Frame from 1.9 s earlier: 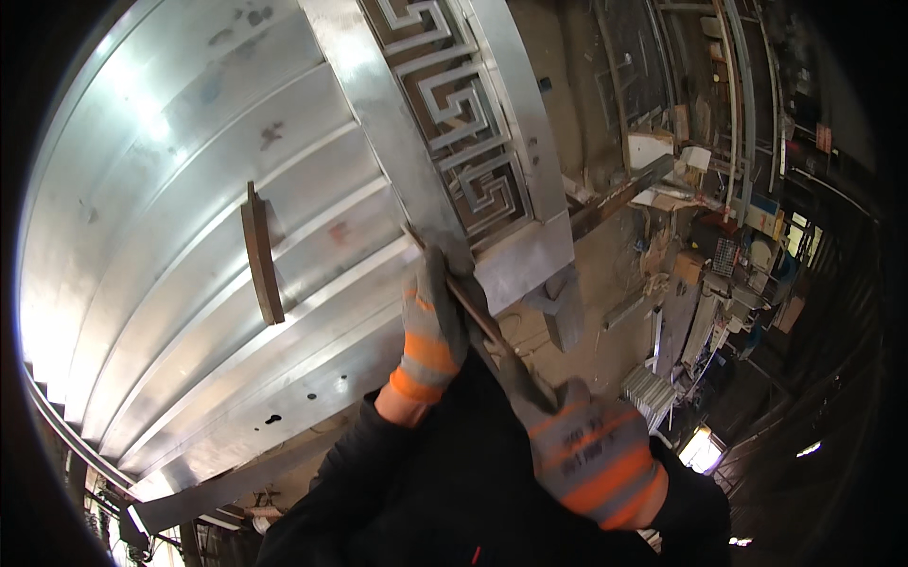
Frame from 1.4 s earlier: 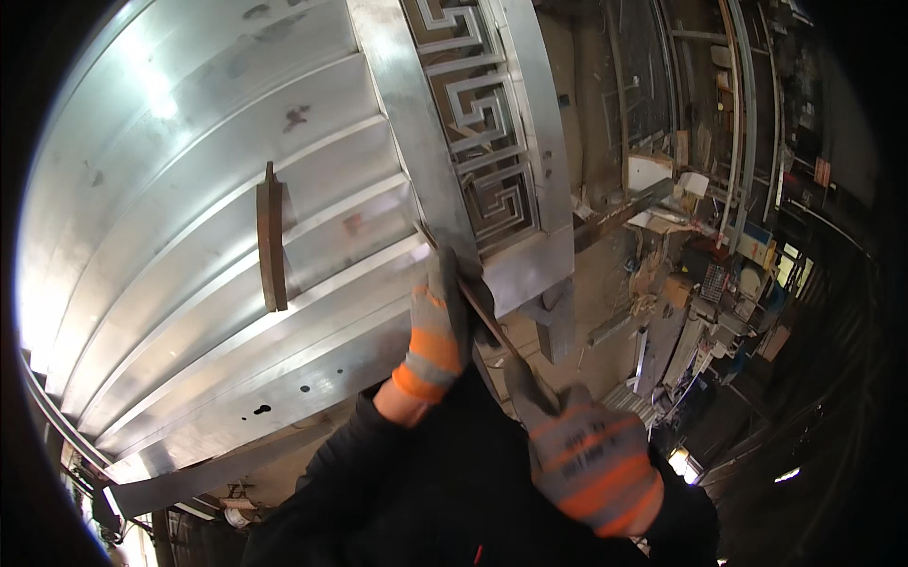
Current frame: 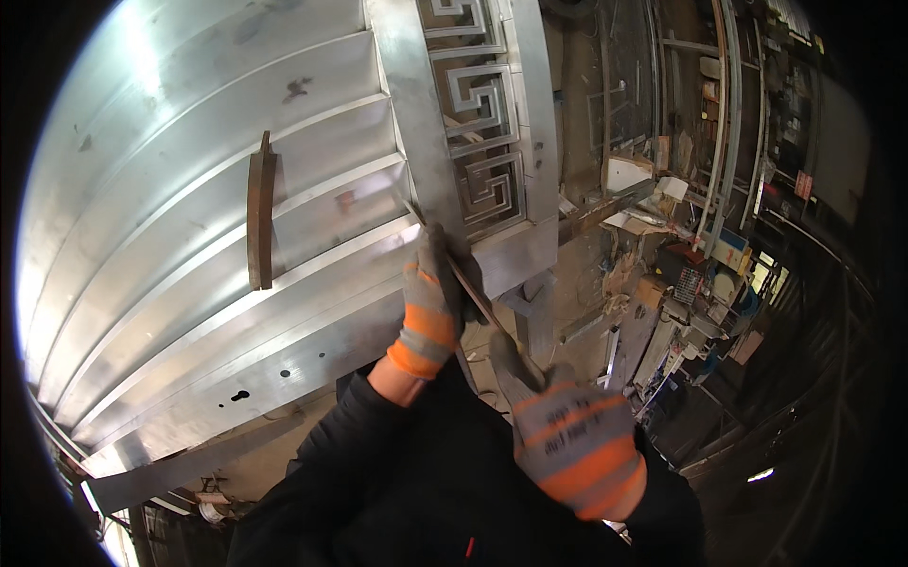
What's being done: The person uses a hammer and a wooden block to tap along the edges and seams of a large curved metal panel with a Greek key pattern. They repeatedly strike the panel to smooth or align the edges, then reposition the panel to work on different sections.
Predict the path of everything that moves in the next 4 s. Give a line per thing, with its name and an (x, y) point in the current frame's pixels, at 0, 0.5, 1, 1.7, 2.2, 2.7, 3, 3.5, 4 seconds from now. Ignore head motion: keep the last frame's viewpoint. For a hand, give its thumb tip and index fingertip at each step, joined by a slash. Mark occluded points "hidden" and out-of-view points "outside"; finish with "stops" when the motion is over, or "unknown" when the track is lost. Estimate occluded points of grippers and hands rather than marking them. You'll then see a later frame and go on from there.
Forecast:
flat metal file with black and yellow handle: (475, 298) (475, 296) (470, 285) (476, 284) (486, 300) (603, 265) (604, 228) (567, 255) (531, 270)
left hand: (431, 229)/(466, 258) (432, 227)/(465, 259) (433, 221)/(464, 254) (434, 217)/(468, 248) (434, 216)/(465, 249) (445, 272)/(421, 228) (472, 324)/(473, 295) (473, 341)/(470, 322) (477, 306)/(471, 266)
right hand: (552, 401)/(559, 400) (538, 440)/(540, 424) (561, 410)/(563, 394) (543, 438)/(545, 431) (561, 415)/(548, 383) (620, 401)/(638, 338) (598, 367)/(624, 302) (549, 362)/(575, 316) (571, 386)/(574, 344)

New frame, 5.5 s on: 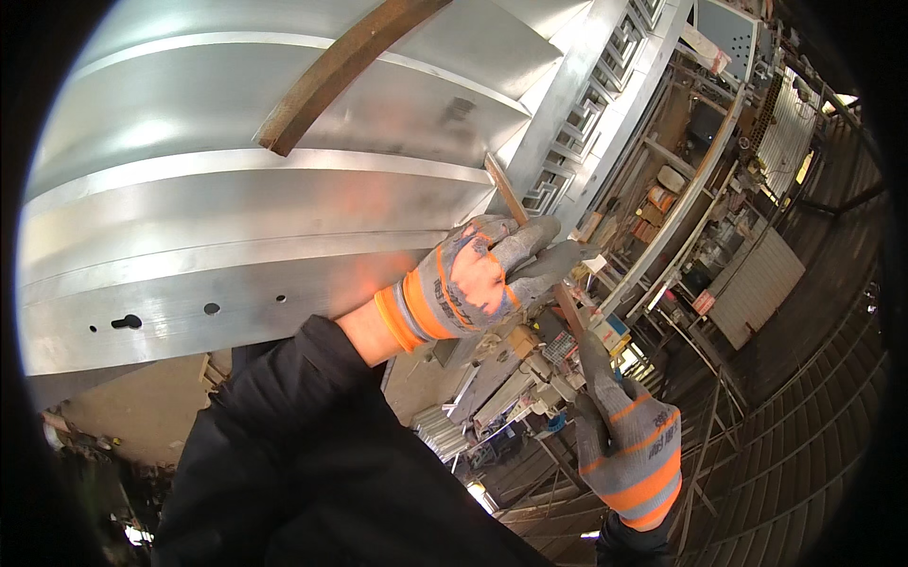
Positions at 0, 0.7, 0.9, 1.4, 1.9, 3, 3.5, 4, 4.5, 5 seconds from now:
flat metal file with black and yellow handle: (563, 298) (556, 300) (559, 303) (558, 298) (559, 299) (559, 310) (604, 197) (621, 220) (625, 216) (601, 204)
left hand: (513, 291)/(560, 260) (513, 285)/(563, 264) (517, 284)/(564, 265) (511, 288)/(564, 258) (507, 289)/(557, 262) (488, 297)/(548, 258) (447, 229)/(462, 181) (470, 372)/(476, 364) (466, 354)/(469, 344) (439, 342)/(435, 335)
right hand: (588, 417)/(591, 381) (581, 424)/(584, 396) (584, 422)/(587, 391) (585, 421)/(591, 376) (587, 418)/(592, 371) (593, 424)/(610, 373) (568, 257)/(561, 249) (549, 262)/(570, 261) (550, 260)/(577, 262) (547, 258)/(565, 249)

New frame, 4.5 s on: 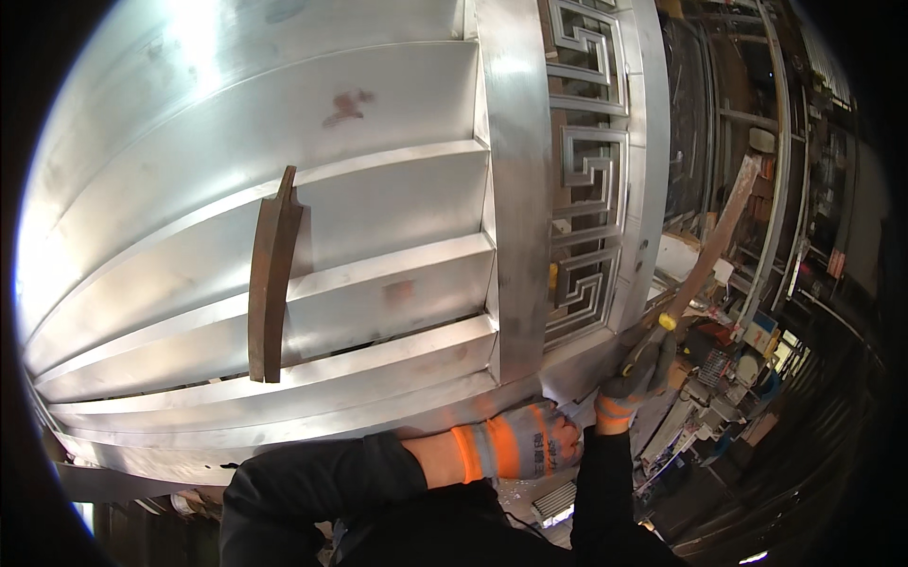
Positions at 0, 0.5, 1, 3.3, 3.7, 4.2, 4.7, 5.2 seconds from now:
flat metal file with black and yellow handle: (707, 258) (674, 255) (658, 249) (645, 243) (647, 242) (652, 247) (652, 252) (735, 440)
left hand: (555, 455)/(559, 444) (534, 441)/(531, 434) (564, 412)/(585, 401) (507, 405)/(534, 378) (494, 412)/(516, 394) (501, 462)/(507, 456) (506, 461)/(502, 456) (530, 463)/(543, 446)
right hand: (635, 338)/(661, 337) (630, 338)/(644, 327) (627, 329)/(640, 322) (626, 329)/(643, 329) (626, 327)/(641, 333) (634, 333)/(643, 329) (633, 335)/(649, 320) (651, 506)/(676, 445)

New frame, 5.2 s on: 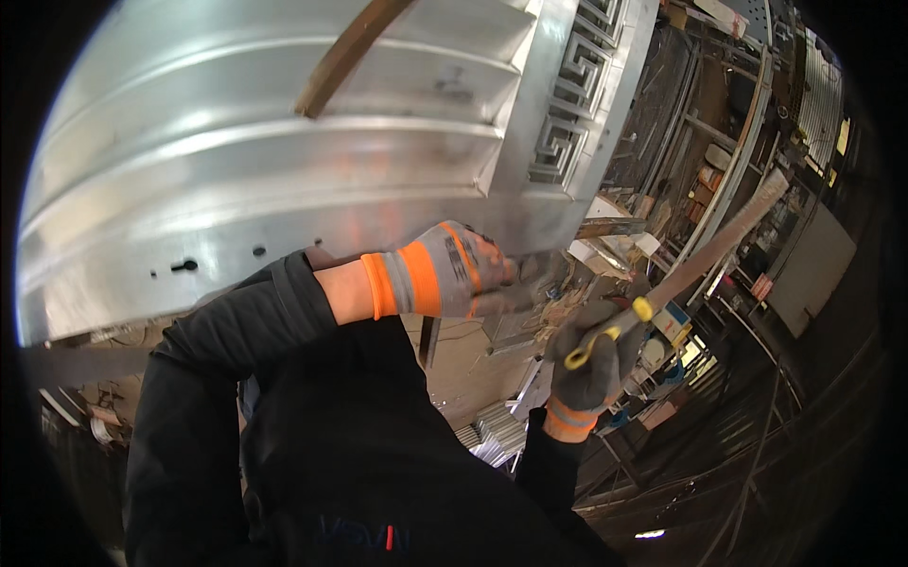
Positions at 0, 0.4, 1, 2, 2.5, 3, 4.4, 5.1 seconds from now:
flat metal file with black and yellow handle: (687, 272) (571, 317) (597, 325) (589, 278) (602, 262) (547, 267) (551, 260) (554, 255)
left hand: (497, 296)/(508, 283) (481, 360)/(493, 346) (455, 147)/(464, 111) (512, 104)/(512, 99) (489, 164)/(488, 158) (547, 225)/(560, 229) (531, 240)/(527, 210) (526, 217)/(523, 188)
right hand: (621, 329)/(634, 282) (535, 409)/(555, 349) (558, 412)/(573, 362) (558, 378)/(568, 328) (558, 385)/(579, 316) (553, 425)/(552, 407) (584, 384)/(582, 352) (592, 388)/(586, 349)

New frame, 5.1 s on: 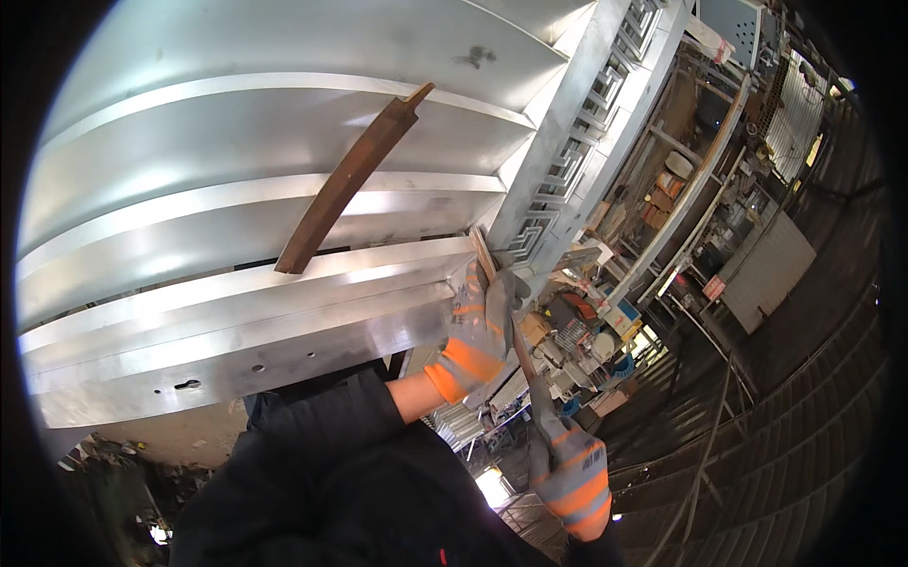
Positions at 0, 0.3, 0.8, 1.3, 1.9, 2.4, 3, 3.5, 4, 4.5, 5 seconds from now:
flat metal file with black and yellow handle: (516, 343) (515, 344) (518, 337) (552, 358) (520, 336) (515, 336) (519, 345) (515, 345) (621, 325) (606, 228) (614, 244)
left hand: (493, 300)/(492, 273) (500, 304)/(503, 275) (489, 308)/(493, 275) (538, 332)/(543, 293) (506, 306)/(510, 275) (500, 283)/(508, 275) (493, 275)/(499, 266) (486, 273)/(501, 271) (457, 307)/(475, 265) (435, 379)/(461, 370) (448, 313)/(467, 279)
right hand: (541, 450)/(537, 424) (538, 447)/(538, 444) (536, 444)/(538, 412) (570, 461)/(577, 426) (549, 438)/(545, 399) (544, 443)/(541, 414) (540, 447)/(555, 444) (539, 444)/(546, 401) (608, 392)/(608, 365) (566, 266)/(557, 253) (551, 271)/(577, 269)

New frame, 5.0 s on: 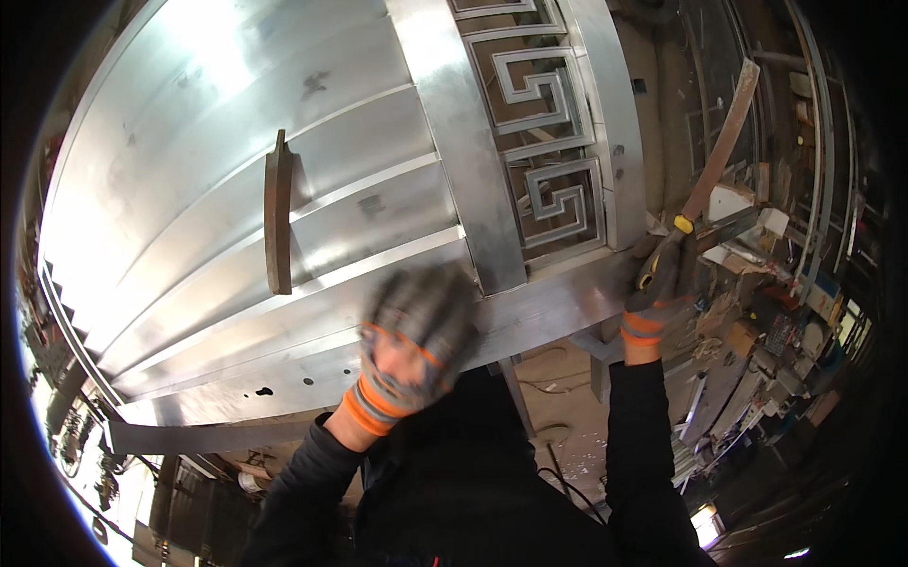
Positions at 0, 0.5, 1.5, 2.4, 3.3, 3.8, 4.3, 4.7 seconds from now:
flat metal file with black and yellow handle: (711, 173) (713, 171) (701, 169) (698, 179) (705, 193) (704, 185) (700, 178) (700, 178)
left hand: (474, 322)/(468, 276) (440, 390)/(459, 352) (184, 161)/(163, 152) (198, 178)/(170, 157) (193, 195)/(165, 164) (197, 190)/(166, 162) (209, 186)/(174, 159) (207, 180)/(174, 156)
right hand: (651, 245)/(675, 228) (647, 247)/(672, 228) (669, 237)/(668, 209) (644, 253)/(672, 231) (651, 267)/(677, 252) (653, 263)/(677, 245) (652, 252)/(677, 229) (667, 246)/(678, 228)

